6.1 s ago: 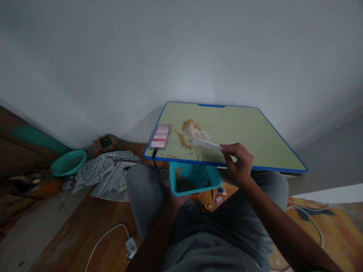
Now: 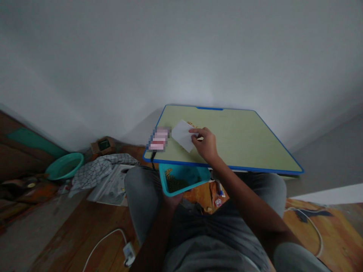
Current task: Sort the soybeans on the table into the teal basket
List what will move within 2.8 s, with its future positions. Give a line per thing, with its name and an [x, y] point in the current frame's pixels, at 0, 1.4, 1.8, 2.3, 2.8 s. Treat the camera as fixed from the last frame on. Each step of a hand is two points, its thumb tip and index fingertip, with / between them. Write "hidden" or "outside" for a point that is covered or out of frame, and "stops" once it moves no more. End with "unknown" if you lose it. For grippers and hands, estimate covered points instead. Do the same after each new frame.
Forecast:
white paper card: [184, 135] [182, 137] [189, 135] [194, 138] [196, 138]
pile of soybeans and rice: [193, 127] [191, 127] [182, 142] [184, 139] [184, 139]
right hand: [193, 137]/[189, 132] [184, 140]/[183, 132] [196, 138]/[193, 132] [205, 141]/[201, 136] [207, 141]/[203, 137]

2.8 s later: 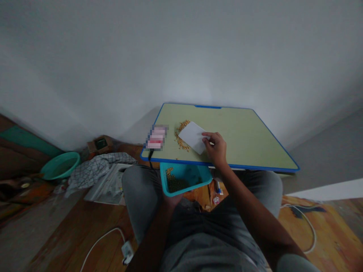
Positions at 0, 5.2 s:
white paper card: [193, 137] [184, 118]
right hand: [204, 139]/[201, 136] [190, 116]/[187, 110]

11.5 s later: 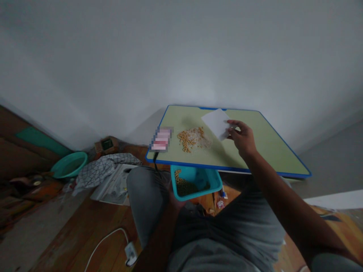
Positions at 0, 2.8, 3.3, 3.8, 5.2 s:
white paper card: [217, 123] [196, 114] [178, 113] [177, 118] [181, 124]
right hand: [226, 129]/[227, 123] [206, 117]/[205, 106] [189, 113]/[184, 106] [186, 115]/[182, 111] [188, 121]/[187, 117]

